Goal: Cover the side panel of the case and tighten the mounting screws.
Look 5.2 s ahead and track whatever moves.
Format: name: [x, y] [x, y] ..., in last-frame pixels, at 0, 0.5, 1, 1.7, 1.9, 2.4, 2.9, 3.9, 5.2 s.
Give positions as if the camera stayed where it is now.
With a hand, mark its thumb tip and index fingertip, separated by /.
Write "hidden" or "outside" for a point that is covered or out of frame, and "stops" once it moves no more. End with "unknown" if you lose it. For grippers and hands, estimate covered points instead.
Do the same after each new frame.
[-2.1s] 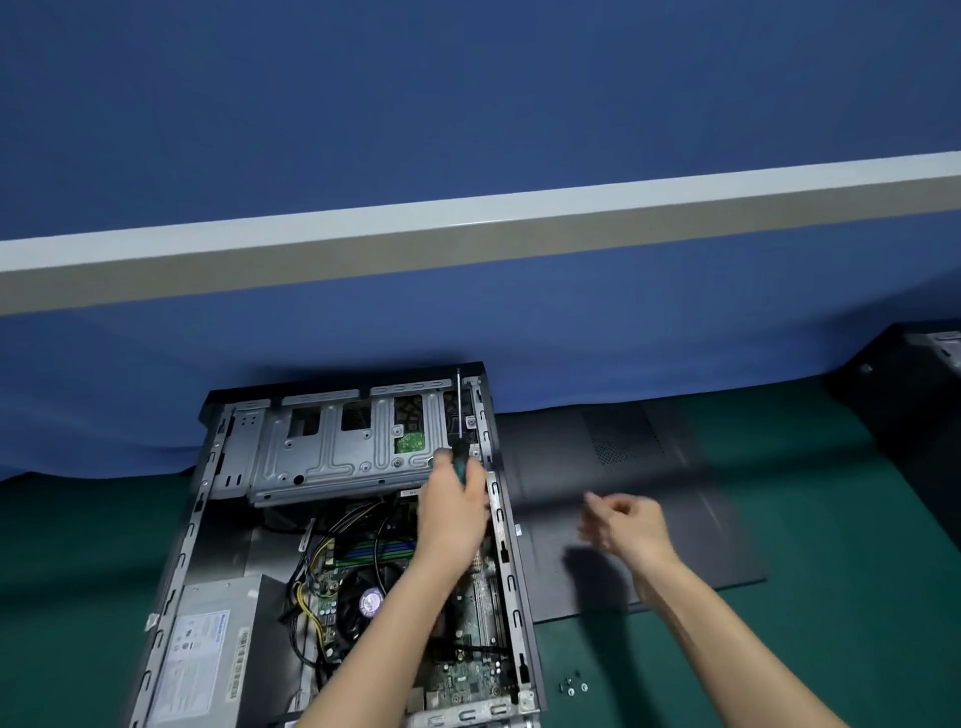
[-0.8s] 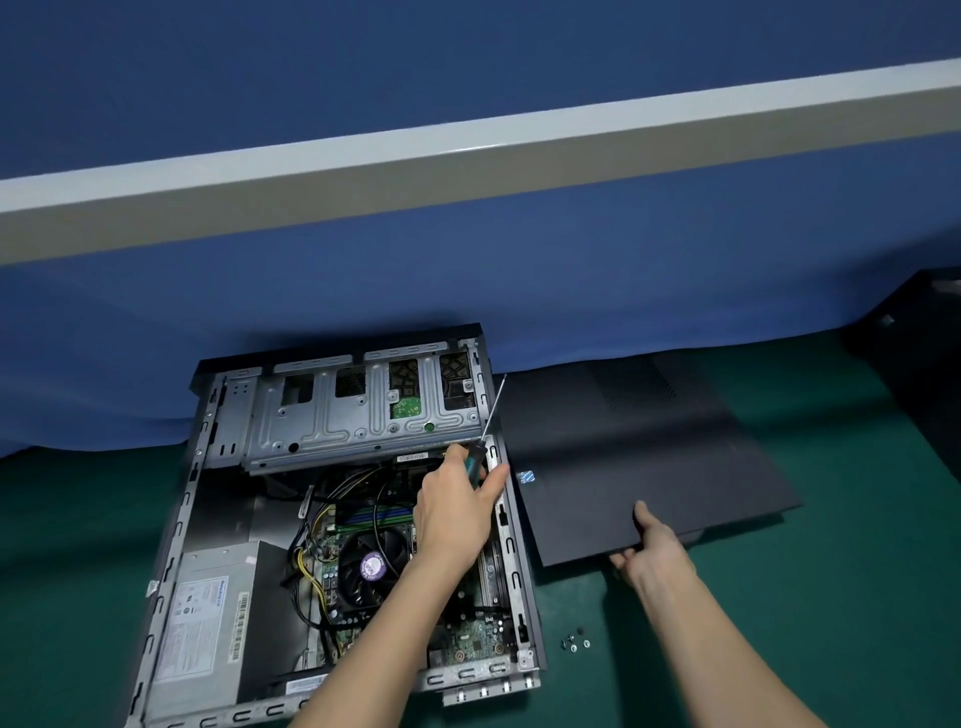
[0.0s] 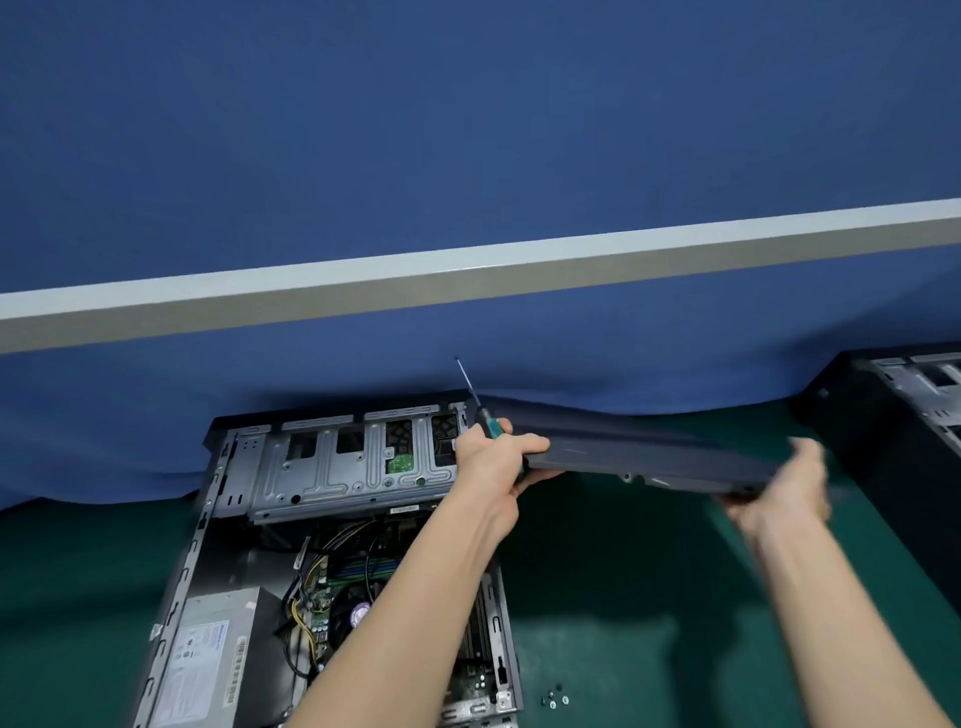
dark gray case side panel: [638, 450] [573, 460] [320, 564] [301, 579] [303, 575] [334, 558] [315, 569] [309, 589] [302, 590]
teal and black screwdriver: [486, 417] [368, 450] [59, 619] [117, 641] [117, 627] [159, 652] stops
left hand: [546, 449]/[512, 430] [439, 492]/[389, 474] [149, 660]/[64, 657] [162, 665]/[106, 693] [114, 617]/[107, 656] [131, 671]/[116, 668] [122, 611]/[151, 603] outside/[287, 626] [268, 703]/[272, 578]
right hand: [784, 433]/[775, 459] [706, 467]/[729, 521] [499, 551]/[514, 615] [463, 577]/[480, 638] [468, 581]/[488, 640] [473, 579]/[504, 630] [473, 583]/[507, 627] outside/[368, 608] outside/[363, 612]

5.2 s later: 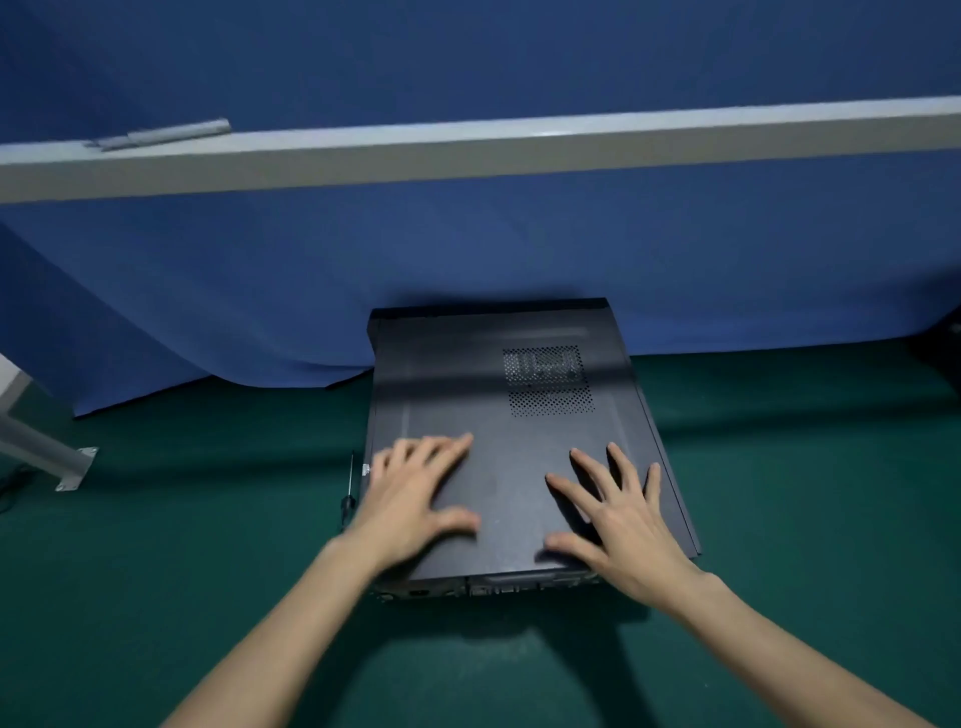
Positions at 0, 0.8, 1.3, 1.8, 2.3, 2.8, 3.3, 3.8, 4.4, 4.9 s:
dark gray case side panel: [508, 438] [506, 441] [508, 444] [506, 446] [512, 436] [513, 437] [508, 419] [499, 401] stops
teal and black screwdriver: [348, 503] [348, 503] [348, 503] [348, 503] [348, 503] [348, 503] [348, 503] [346, 502] [501, 393] [738, 512]
left hand: [485, 524]/[473, 430] [446, 313]/[433, 300] [439, 312]/[433, 309] [442, 314]/[440, 297] [482, 467]/[468, 420] [474, 513]/[461, 485] [414, 482]/[391, 458] [339, 536]/[329, 516] [505, 418]/[489, 404] [675, 573]/[666, 563]
right hand: [541, 544]/[548, 467] [559, 458]/[564, 454] [569, 495]/[590, 475] [572, 489]/[588, 467] [586, 488]/[589, 458] [591, 486]/[586, 458] [607, 461]/[613, 456] [612, 444]/[616, 425] [561, 426]/[551, 429] [730, 523]/[731, 532]

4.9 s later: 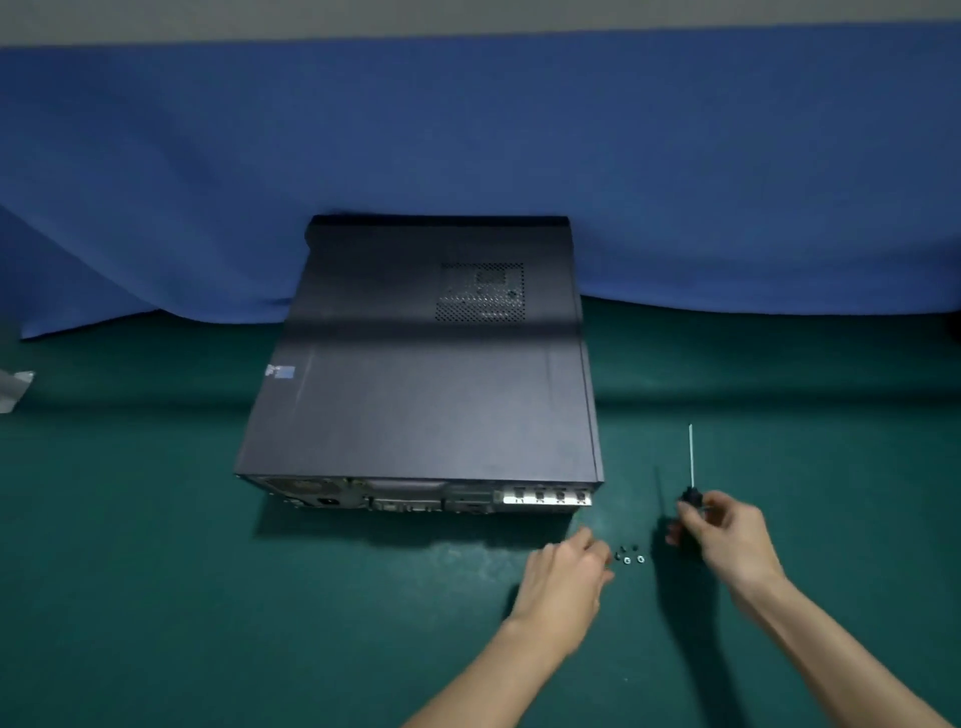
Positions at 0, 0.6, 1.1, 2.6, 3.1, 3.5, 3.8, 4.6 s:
teal and black screwdriver: [692, 495] [689, 517] [693, 518] [638, 486] stops
small silver screw: [641, 558] hidden hidden [581, 495] [581, 492] stops
left hand: [602, 556]/[598, 544] [639, 547]/[635, 547] [622, 555]/[636, 530] [562, 493]/[566, 499] [551, 499]/[561, 502] [552, 493]/[558, 494] [556, 492]/[563, 494] [565, 489]/[570, 501]
right hand: [682, 507]/[679, 517] [678, 532]/[678, 539] [679, 532]/[679, 538] [599, 471]/[609, 498] [600, 472]/[602, 499] stops

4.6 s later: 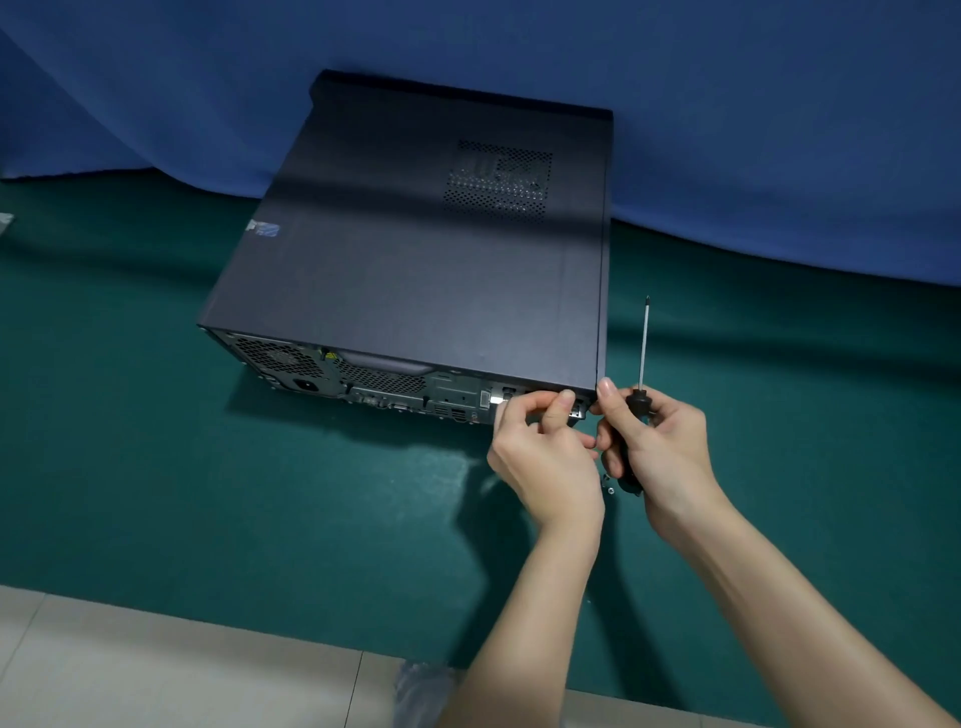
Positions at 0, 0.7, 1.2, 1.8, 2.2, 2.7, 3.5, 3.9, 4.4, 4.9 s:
teal and black screwdriver: [640, 398] [629, 490] [621, 488] [617, 484] [590, 495] [571, 495] [581, 497] [572, 492] [570, 496] [577, 499]
left hand: [557, 397]/[562, 407] [560, 406]/[571, 408] [556, 404]/[568, 411] [567, 407]/[569, 405] [577, 400]/[590, 414] [574, 405]/[584, 421] [579, 405]/[579, 414] [579, 404]/[586, 419] [581, 403]/[579, 415] [578, 402]/[588, 415]
right hand: [601, 377]/[596, 412] [600, 479]/[596, 506] [591, 480]/[591, 510] [591, 475]/[599, 514] [561, 469]/[543, 495] [532, 499]/[535, 521] [552, 493]/[581, 508] [547, 487]/[562, 511] [563, 472]/[559, 492] [557, 483]/[570, 508]

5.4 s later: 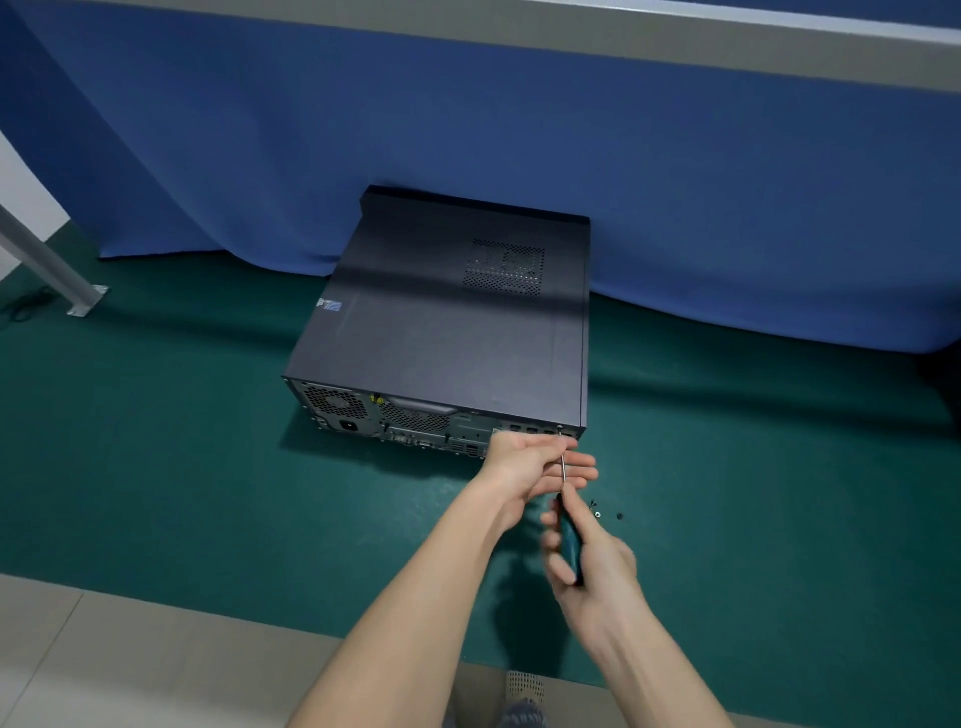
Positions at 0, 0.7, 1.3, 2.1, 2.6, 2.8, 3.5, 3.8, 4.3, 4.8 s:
teal and black screwdriver: [566, 507] [565, 498] [567, 496] [658, 522] [609, 498] [616, 497] [520, 470] [448, 412] [437, 390] [435, 391]
small silver screw: [598, 515] [598, 515] [598, 515] [598, 515] [591, 507] [597, 504] [473, 452] [361, 401] [364, 390] [368, 389]
left hand: [567, 443]/[578, 450] [565, 437]/[572, 446] [574, 431]/[574, 440] [546, 496]/[550, 492] [532, 513]/[538, 509] [535, 514]/[540, 509] [470, 457]/[475, 451] [367, 412]/[361, 399] [376, 401]/[371, 395] [383, 398]/[376, 397]
right hand: [547, 486]/[547, 497] [548, 500]/[566, 523] [551, 482]/[560, 492] [629, 528]/[645, 537] [586, 508]/[598, 507] [600, 506]/[608, 510] [477, 459]/[474, 466] [418, 408]/[413, 411] [408, 386]/[415, 366] [404, 390]/[411, 368]

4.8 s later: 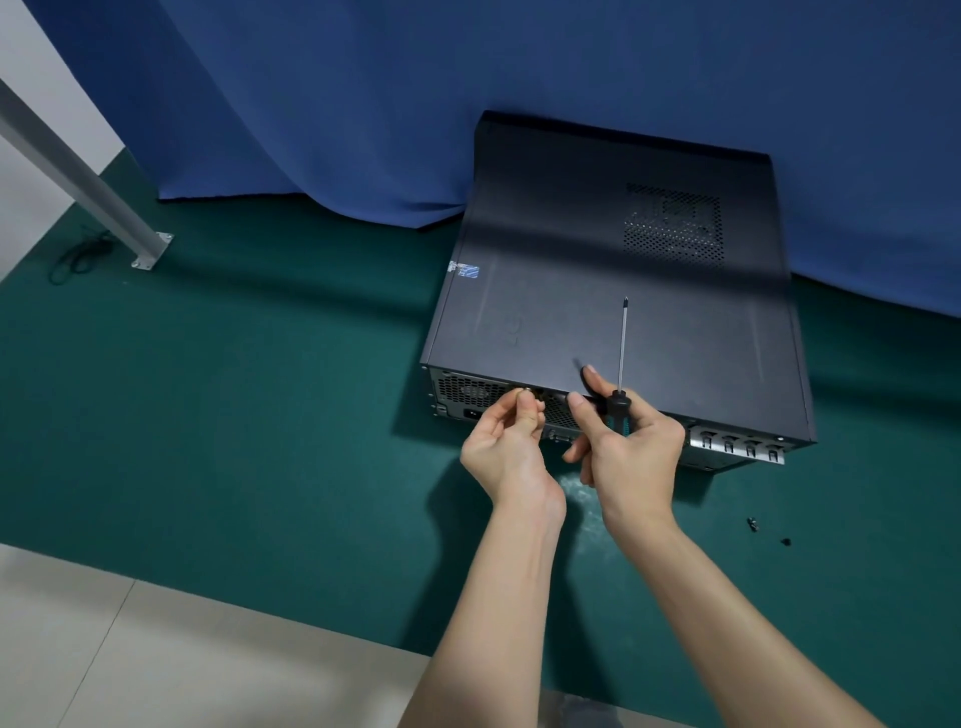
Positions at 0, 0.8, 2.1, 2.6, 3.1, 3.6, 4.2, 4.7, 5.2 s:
teal and black screwdriver: [619, 399] [564, 477] [531, 489] [530, 494] [533, 486] [536, 490] [544, 485] [529, 497] [531, 485]
left hand: [533, 397]/[527, 397] [526, 407]/[528, 397] [533, 405]/[543, 412] [537, 403]/[546, 414] [537, 406]/[546, 421] [533, 401]/[545, 417] [538, 400]/[546, 419] [532, 404]/[544, 413] [533, 401]/[540, 409]
right hand: [572, 393]/[584, 367] [548, 468]/[558, 520] [523, 456]/[490, 478] [516, 464]/[487, 490] [501, 492]/[511, 510] [511, 489]/[515, 521] [522, 478]/[538, 493] [507, 479]/[513, 498] [516, 478]/[540, 483]

